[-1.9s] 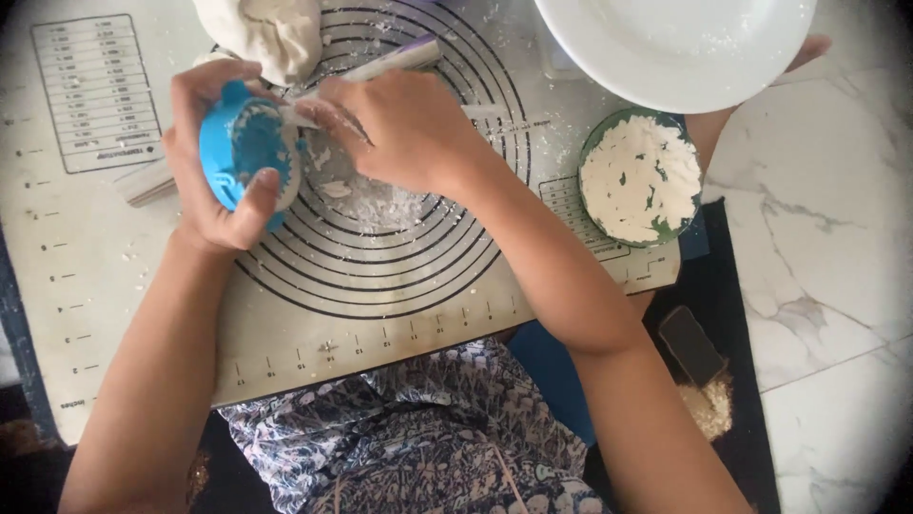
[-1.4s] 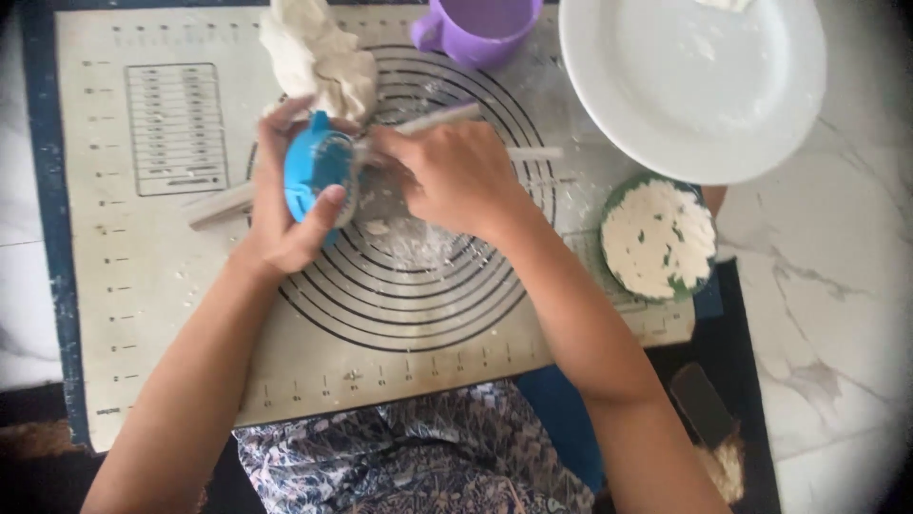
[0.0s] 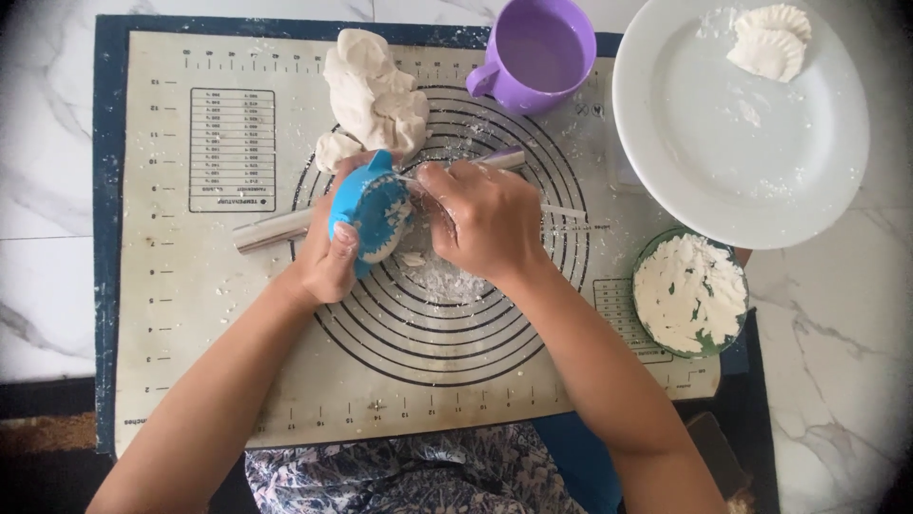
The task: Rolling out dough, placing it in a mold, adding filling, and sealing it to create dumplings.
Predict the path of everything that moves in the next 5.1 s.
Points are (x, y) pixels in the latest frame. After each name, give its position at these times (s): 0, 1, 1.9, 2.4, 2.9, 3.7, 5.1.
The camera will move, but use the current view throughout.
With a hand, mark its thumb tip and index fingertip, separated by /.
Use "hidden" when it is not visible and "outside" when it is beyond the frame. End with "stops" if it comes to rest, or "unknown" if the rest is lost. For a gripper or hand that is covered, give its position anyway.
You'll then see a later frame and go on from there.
thin white plastic stick tool: (549, 210) (552, 207) (551, 209) (554, 202) (557, 188) (557, 198) (541, 223)
left hand: (339, 229)/(392, 150) (348, 222)/(395, 145) (354, 218)/(401, 132) (356, 219)/(402, 134) (364, 215)/(413, 139) (358, 212)/(403, 133) (377, 232)/(395, 131)
right hand: (443, 193)/(423, 180) (437, 198)/(425, 185) (435, 205)/(426, 188) (424, 199)/(433, 193) (419, 209)/(430, 197) (424, 197)/(434, 185) (424, 218)/(418, 197)

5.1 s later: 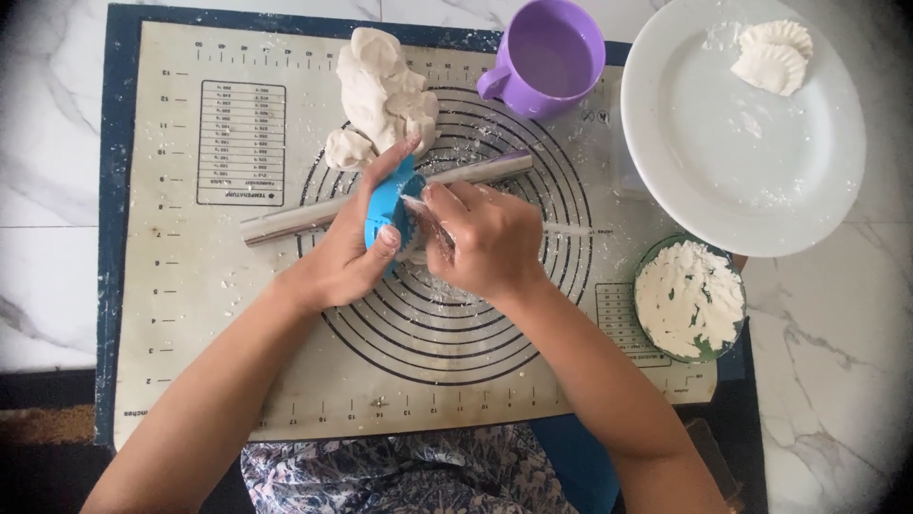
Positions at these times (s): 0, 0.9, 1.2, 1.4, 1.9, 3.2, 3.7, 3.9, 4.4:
blue plastic dumpling mold: (392, 203) (384, 194) (384, 195) (387, 192) (384, 205) (396, 204) (385, 198) (378, 197) (380, 219)
thin white plastic stick tool: (549, 228) (534, 235) (533, 232) (522, 242) (532, 228) (522, 220) (527, 222) (539, 235) (546, 220)
left hand: (391, 231)/(410, 133) (366, 223)/(394, 124) (370, 220)/(392, 121) (362, 204)/(393, 115) (328, 209)/(414, 141) (370, 226)/(423, 160) (346, 221)/(404, 145) (315, 204)/(387, 129) (337, 167)/(424, 159)
right hand: (434, 220)/(428, 199) (414, 209)/(420, 208) (418, 205)/(413, 202) (420, 194)/(415, 197) (404, 216)/(406, 215) (400, 242)/(399, 244) (396, 228)/(396, 229) (413, 213)/(403, 213) (433, 183)/(392, 178)

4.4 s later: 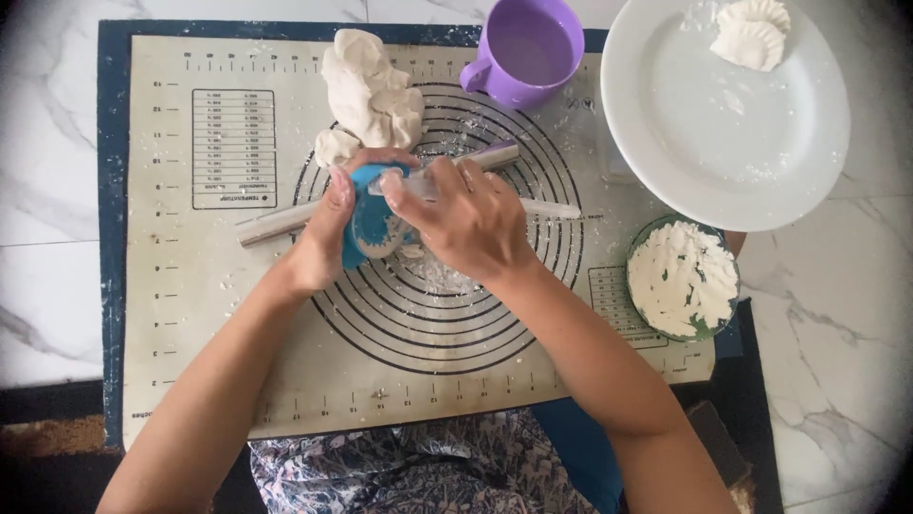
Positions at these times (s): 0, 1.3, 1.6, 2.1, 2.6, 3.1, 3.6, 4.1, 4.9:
blue plastic dumpling mold: (371, 214) (339, 206) (332, 204) (326, 189) (356, 204) (344, 197) (355, 215) (355, 227) (339, 212)
thin white plastic stick tool: (534, 207) (509, 232) (500, 243) (540, 200) (533, 213) (531, 209) (514, 229) (516, 216) (530, 198)
left hand: (325, 165)/(411, 154) (363, 241)/(371, 146) (357, 251)/(373, 155) (344, 225)/(342, 111) (369, 246)/(384, 154) (346, 226)/(368, 135) (372, 255)/(378, 162) (375, 271)/(392, 182) (331, 241)/(355, 161)
right hand: (421, 177)/(380, 174) (402, 211)/(383, 207) (391, 217)/(376, 215) (413, 204)/(411, 196) (438, 189)/(402, 170) (430, 183)/(407, 179) (412, 207)/(399, 206) (412, 220)/(389, 208) (402, 230)/(412, 224)

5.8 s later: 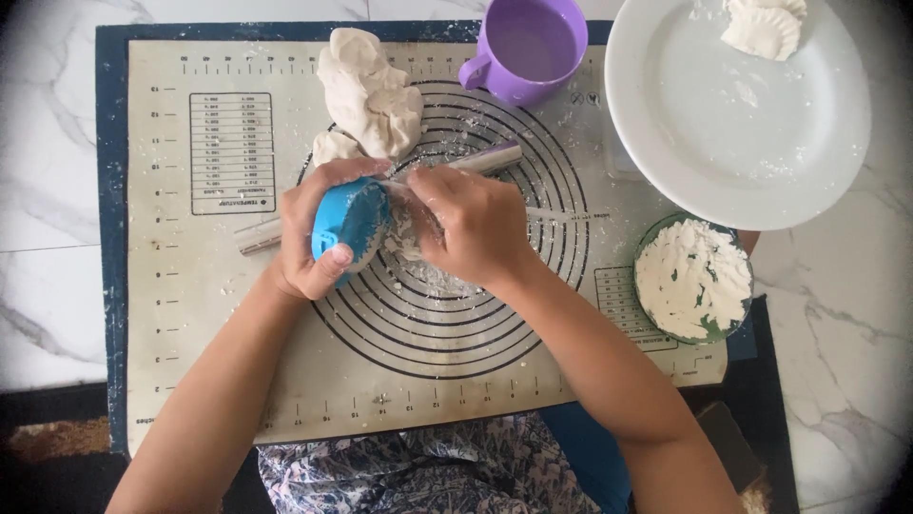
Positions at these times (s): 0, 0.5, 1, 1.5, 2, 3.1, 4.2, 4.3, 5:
thin white plastic stick tool: (536, 213) (518, 240) (536, 213) (527, 225) (537, 203) (532, 199) (529, 206) stops
left hand: (352, 260)/(372, 173) (334, 251)/(351, 164) (345, 249)/(357, 161) (347, 265)/(358, 168) (337, 259)/(347, 165) (336, 267)/(340, 165) (358, 260)/(374, 157) (355, 262)/(371, 157) (358, 250)/(373, 147)
right hand: (414, 192)/(405, 187) (402, 200)/(396, 208) (417, 200)/(416, 197) (414, 198)/(401, 195) (398, 201)/(415, 202) (403, 217)/(416, 214) (406, 198)/(399, 186) (407, 190)/(403, 177) (411, 187)/(405, 182)

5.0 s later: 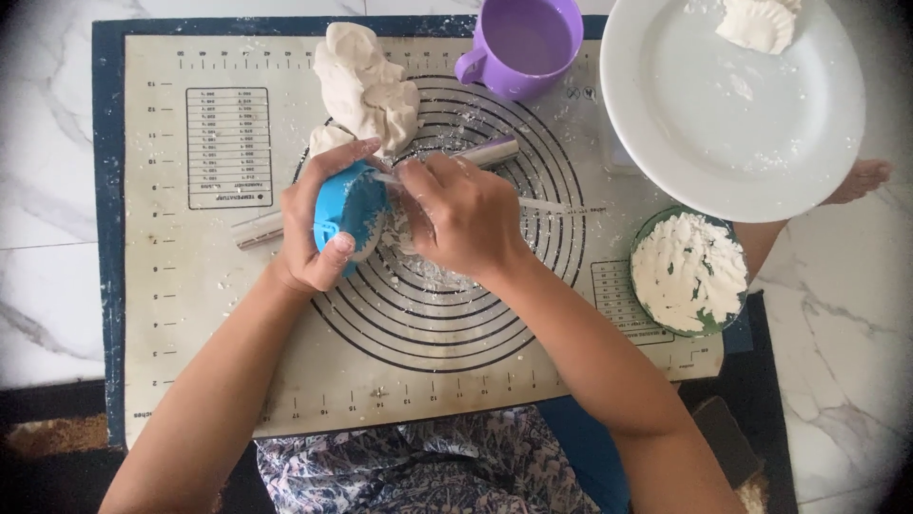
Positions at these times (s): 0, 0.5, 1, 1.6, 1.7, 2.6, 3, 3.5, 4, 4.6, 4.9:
blue plastic dumpling mold: (349, 208) (352, 203) (331, 203) (331, 204) (329, 198) (330, 193) (337, 194) (336, 194) (333, 199) (322, 196) (336, 203)
thin white plastic stick tool: (529, 203) (521, 228) (520, 228) (512, 213) (508, 222) (505, 249) (506, 203) (511, 199) (514, 188) (506, 205) (530, 187)
left hand: (354, 245)/(369, 144) (359, 236)/(368, 146) (335, 249)/(328, 132) (318, 224)/(341, 143) (315, 218)/(338, 136) (344, 227)/(329, 138) (328, 212)/(350, 130) (341, 216)/(349, 136) (330, 222)/(340, 138) (333, 214)/(326, 136) (351, 236)/(353, 154)
right hand: (407, 183)/(401, 178) (415, 196)/(406, 189) (404, 209)/(402, 208) (393, 219)/(403, 235) (380, 227)/(397, 253) (377, 235)/(395, 269) (376, 225)/(377, 229) (383, 225)/(374, 221) (388, 227)/(385, 226) (389, 202)/(361, 199) (396, 195)/(415, 202)

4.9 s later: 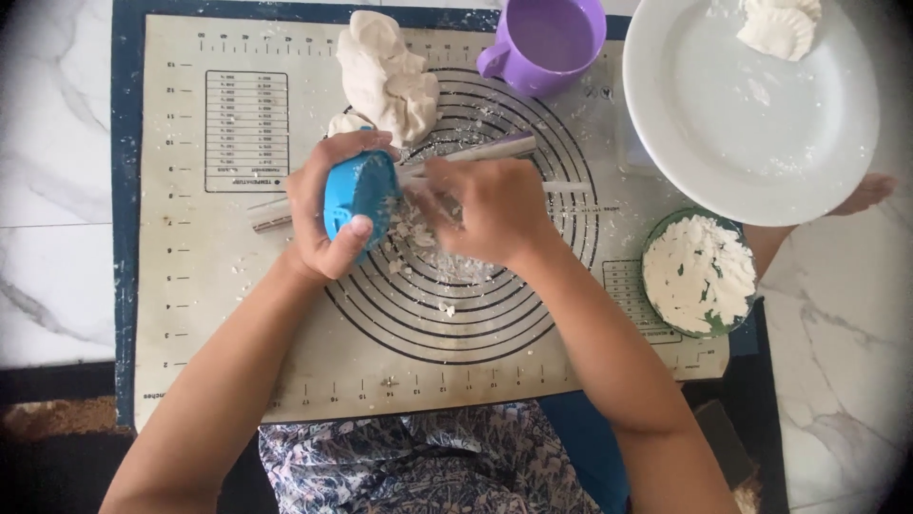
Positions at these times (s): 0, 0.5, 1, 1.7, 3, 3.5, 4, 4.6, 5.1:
thin white plastic stick tool: (552, 187) (543, 198) (529, 228) (548, 207) (539, 188) (519, 191) (525, 190) (525, 187) (522, 200)
left hand: (373, 228)/(378, 145) (381, 229)/(379, 147) (393, 247)/(372, 158) (371, 248)/(349, 165) (352, 195)/(404, 110) (378, 214)/(412, 136) (367, 191)/(398, 108) (372, 211)/(401, 117) (383, 221)/(407, 132)
right hand: (417, 189)/(435, 197) (411, 198)/(427, 199) (409, 204)/(414, 208) (413, 194)/(428, 200) (415, 208)/(403, 201) (399, 224)/(400, 228) (400, 209)/(398, 210) (404, 235)/(411, 232) (404, 220)/(393, 195)

